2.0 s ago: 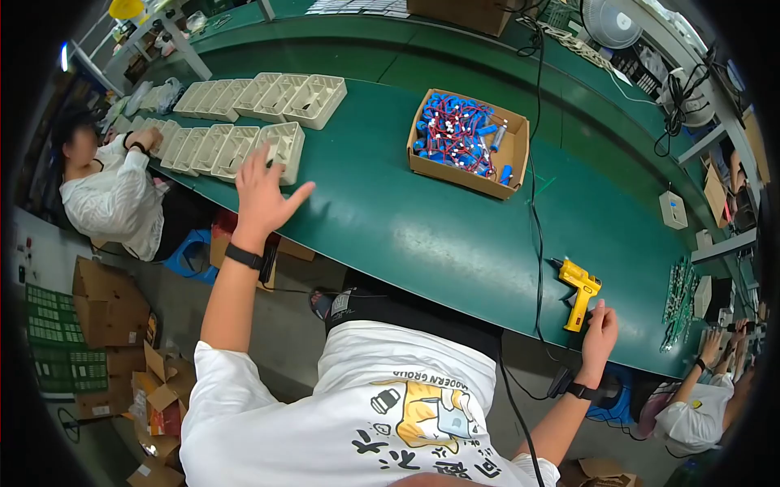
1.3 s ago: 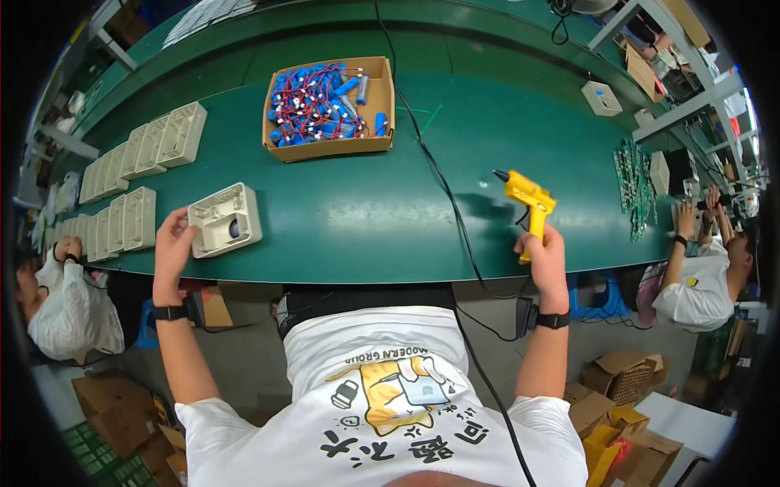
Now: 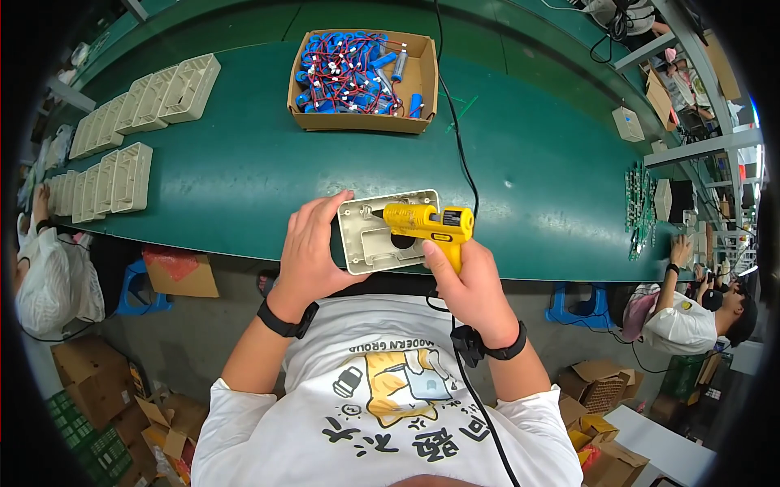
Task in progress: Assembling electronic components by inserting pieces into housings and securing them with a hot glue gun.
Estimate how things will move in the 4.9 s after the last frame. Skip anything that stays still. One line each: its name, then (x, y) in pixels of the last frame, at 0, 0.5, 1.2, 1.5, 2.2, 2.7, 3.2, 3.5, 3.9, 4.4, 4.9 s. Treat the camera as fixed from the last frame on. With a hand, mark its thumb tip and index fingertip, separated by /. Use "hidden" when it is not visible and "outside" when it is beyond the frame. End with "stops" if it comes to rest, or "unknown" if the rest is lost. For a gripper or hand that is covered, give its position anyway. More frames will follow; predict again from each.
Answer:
yellow hot glue gun: (429, 224) (462, 235) (473, 236) (471, 227) (442, 216) (471, 221) (464, 226) (459, 236) (448, 242) (451, 241) (423, 247)
beige plastic housing: (385, 234) (404, 238) (403, 245) (396, 230) (409, 233) (409, 233) (409, 233) (400, 228) (395, 233) (396, 234) (402, 238)
blue wired battery: hidden hidden hidden hidden (390, 66) (397, 212) (399, 209) (396, 207) (396, 212) (396, 212) (392, 219)
left hand: (367, 262)/(350, 192) (393, 280)/(386, 211) (384, 284)/(375, 223) (370, 263)/(355, 190) (377, 73)/(373, 68) (375, 220)/(376, 206) (380, 220)/(374, 212) (374, 203)/(372, 190) (375, 219)/(385, 197) (376, 216)/(383, 199) (379, 274)/(354, 199)
right hand: (429, 250)/(431, 247) (454, 257)/(454, 250) (464, 255)/(458, 246) (470, 246)/(458, 236) (449, 237)/(442, 229) (471, 240)/(460, 230) (467, 244)/(458, 230) (456, 256)/(455, 238) (444, 261)/(447, 248) (445, 261)/(448, 247) (424, 269)/(426, 258)

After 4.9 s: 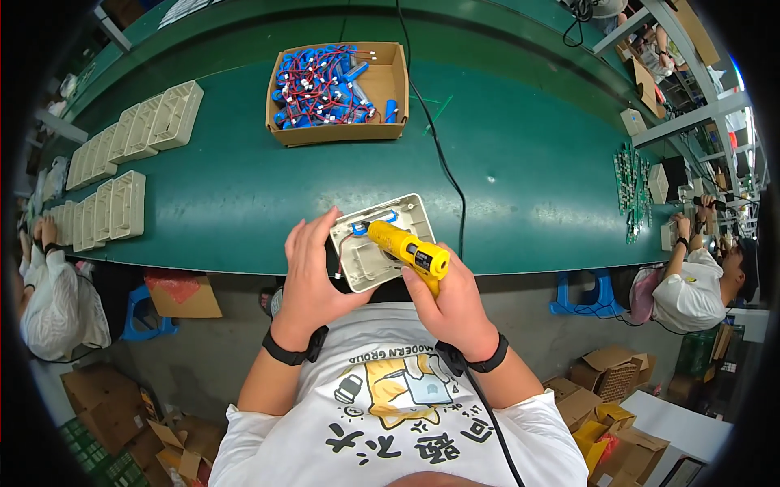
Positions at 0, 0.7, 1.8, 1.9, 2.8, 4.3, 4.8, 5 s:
yellow hot glue gun: (408, 250) (432, 265) (527, 241) (527, 232) (518, 208) (527, 213) (536, 173) (530, 173)
beige plastic housing: (381, 241) (395, 250) (497, 84) (538, 31) stops
blue wired battery: (372, 224) (386, 227) (473, 78) (470, 34) hidden hidden hidden hidden
translucent glue stick: hidden hidden hidden hidden hidden outside (480, 218) (471, 221)
left hand: (369, 280)/(335, 208) (379, 294)/(357, 232) (471, 119)/(464, 83) (453, 93)/(450, 60) unknown
right hand: (411, 271)/(412, 259) (428, 291)/(428, 276) (532, 255)/(507, 249) (529, 249)/(507, 243) (513, 220)/(498, 213) (523, 224)/(508, 215) (515, 206)/(544, 183) (508, 210)/(539, 185)

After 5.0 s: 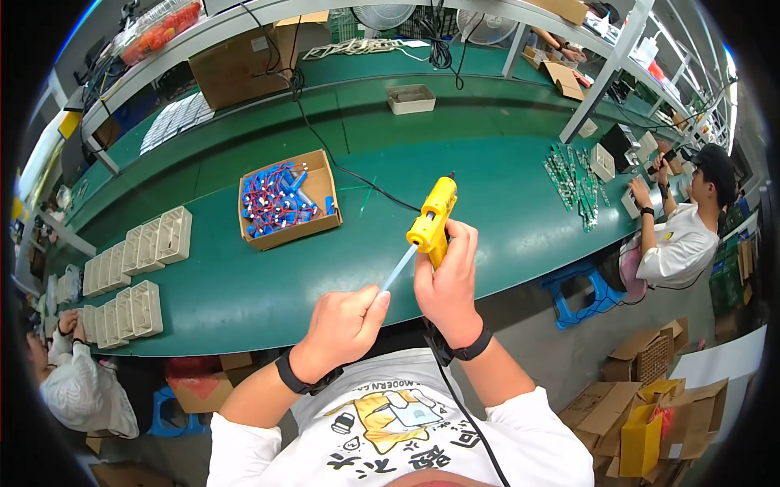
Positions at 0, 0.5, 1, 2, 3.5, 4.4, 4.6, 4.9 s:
yellow hot glue gun: (433, 217) (436, 220) (453, 211) (500, 227) (368, 287) (400, 299) (394, 306) (393, 306)
beige plastic housing: (127, 314) (127, 314) (127, 314) (180, 322) (350, 305) stops
beige plastic housing: (147, 308) (147, 308) (147, 308) (181, 274) (333, 248) stops
translucent glue stick: (395, 270) (369, 278) (434, 302) (536, 284) (475, 251) (505, 308) (489, 348) (492, 349)
blue wired battery: hidden hidden hidden hidden hidden (276, 282) (283, 270) (288, 267)
left hand: (382, 296)/(370, 315) (367, 276)/(350, 314) (298, 270)/(300, 268) (174, 303)/(172, 300) (318, 181)/(320, 176) (276, 275)/(283, 274) (279, 278)/(282, 264) (265, 295)/(258, 268)
right hand: (426, 252)/(442, 223) (423, 248)/(443, 221) (440, 235)/(455, 214) (495, 236)/(487, 228) (372, 303)/(376, 297) (400, 317)/(406, 311) (397, 322)/(400, 317) (398, 323)/(401, 318)

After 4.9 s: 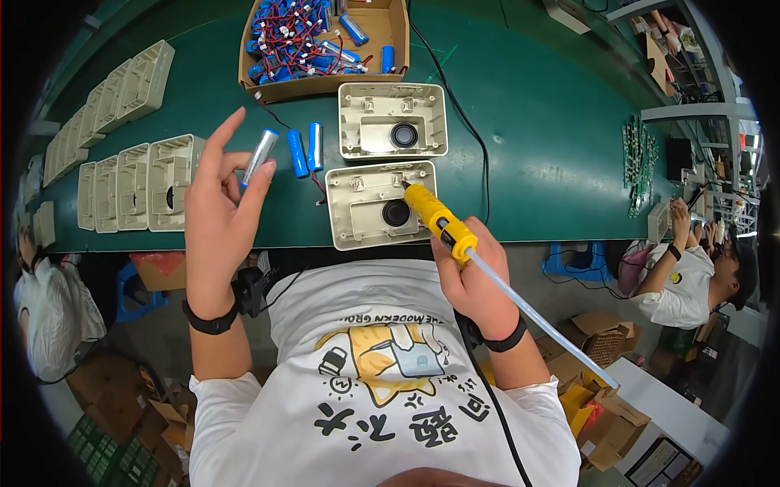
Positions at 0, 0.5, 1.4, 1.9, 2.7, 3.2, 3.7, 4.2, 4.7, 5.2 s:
yellow hot glue gun: (440, 222) (447, 226) (449, 231) (443, 228) (454, 224) (418, 222) (444, 238) (448, 242) (549, 238) (553, 259)
beige plastic housing: (380, 206) (380, 206) (380, 206) (380, 206) (380, 206) (387, 216) (398, 230) (397, 227) (423, 211) (477, 7)
translucent glue stick: (542, 323) (549, 314) (535, 324) (528, 321) (562, 293) (538, 296) (561, 303) (565, 299) (588, 276) (579, 309)
blue wired battery: (258, 159) (379, 208) (411, 187) (419, 193) (418, 197) (389, 212) (396, 221) (391, 212) (496, 203) outside
left hand: (261, 172)/(256, 130) (356, 205)/(375, 166) (381, 195)/(374, 177) (366, 181)/(366, 150) (360, 198)/(351, 141) (372, 247)/(342, 173) (384, 260)/(369, 203) (384, 261)/(367, 202) (394, 242)/(391, 187) (468, 29)/(454, 3)
right hand: (440, 245)/(446, 241) (443, 247)/(448, 237) (441, 251)/(446, 241) (438, 248)/(441, 241) (445, 247)/(451, 232) (414, 246)/(418, 234) (432, 263)/(435, 252) (435, 265)/(438, 251) (537, 264)/(514, 245) (551, 282)/(530, 267)

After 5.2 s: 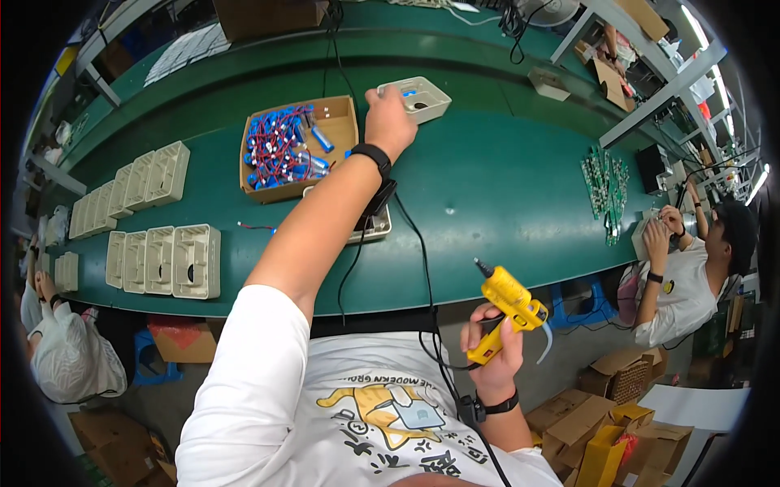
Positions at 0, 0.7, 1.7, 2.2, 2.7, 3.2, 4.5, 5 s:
yellow hot glue gun: (512, 302) (468, 248) (385, 257) (392, 259) (426, 269) (430, 264) (444, 254) (440, 257)
beige plastic housing: (417, 100) (436, 99) stops
beige plastic housing: (369, 219) (369, 219) (352, 263) (351, 264) (363, 270) (362, 273) (360, 266) (360, 266)
translucent glue stick: (547, 341) (520, 306) (496, 284) (498, 267) (512, 325) (524, 311) (510, 274) (509, 277)
blue wired battery: (299, 233) (299, 233) (299, 233) (299, 233) (299, 233) (299, 233) (349, 249) (359, 248)
left hand: (419, 120)/(405, 99) (351, 266)/(318, 212) (346, 284)/(315, 232) (345, 286)/(311, 235) (360, 304)/(339, 249) (356, 305)/(332, 253) (342, 261)/(348, 244) (342, 270)/(354, 253)
right hand: (514, 322)/(491, 313) (460, 268)/(442, 264) (373, 275)/(372, 273) (381, 279)/(379, 281) (409, 285)/(408, 280) (416, 278)/(413, 265) (434, 269)/(422, 261) (428, 272)/(420, 261)

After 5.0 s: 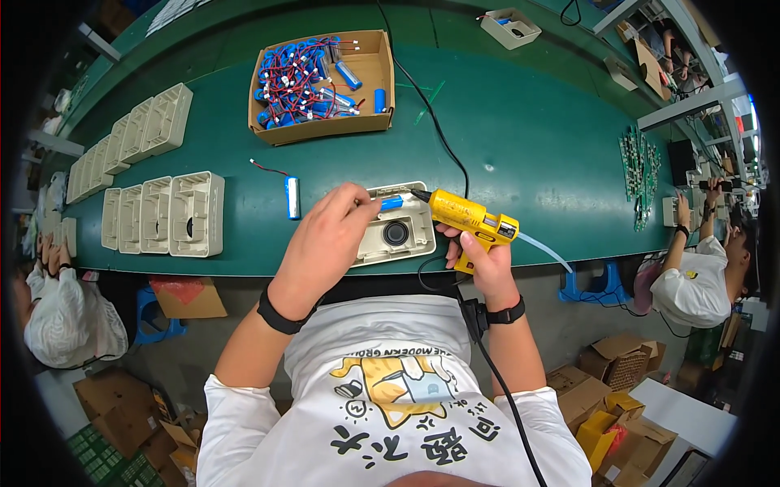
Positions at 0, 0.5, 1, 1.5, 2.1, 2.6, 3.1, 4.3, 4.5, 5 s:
yellow hot glue gun: (473, 219) (452, 238) (441, 241) (443, 239) (431, 253) (443, 266) (446, 267) (456, 258) (437, 265) (548, 258)
beige plastic housing: (390, 225) (390, 225) (390, 225) (390, 225) (389, 236) (399, 246) (399, 245) (396, 246) (394, 243) (481, 170)
translucent glue stick: (546, 250) (563, 285) (533, 319) (543, 310) (543, 325) (553, 326) (558, 320) (561, 305) (551, 288) (584, 309)
blue wired battery: (385, 203) (383, 207) (381, 204) (380, 205) (383, 210) (395, 219) (392, 217) (391, 220) (386, 219) (479, 153)
left hand: (362, 227)/(377, 209) (361, 241)/(381, 221) (361, 273)/(386, 225) (362, 270)/(385, 217) (371, 272)/(347, 204) (383, 281)/(364, 233) (384, 279)/(363, 228) (381, 281)/(360, 232) (377, 279)/(355, 234) (458, 208)/(443, 144)
right hand: (459, 234)/(450, 221) (446, 255)/(443, 243) (429, 254)/(434, 253) (429, 252)/(434, 241) (415, 272)/(411, 262) (424, 287)/(421, 280) (428, 289)/(424, 280) (434, 278)/(426, 266) (431, 279)/(417, 266) (545, 279)/(515, 275)

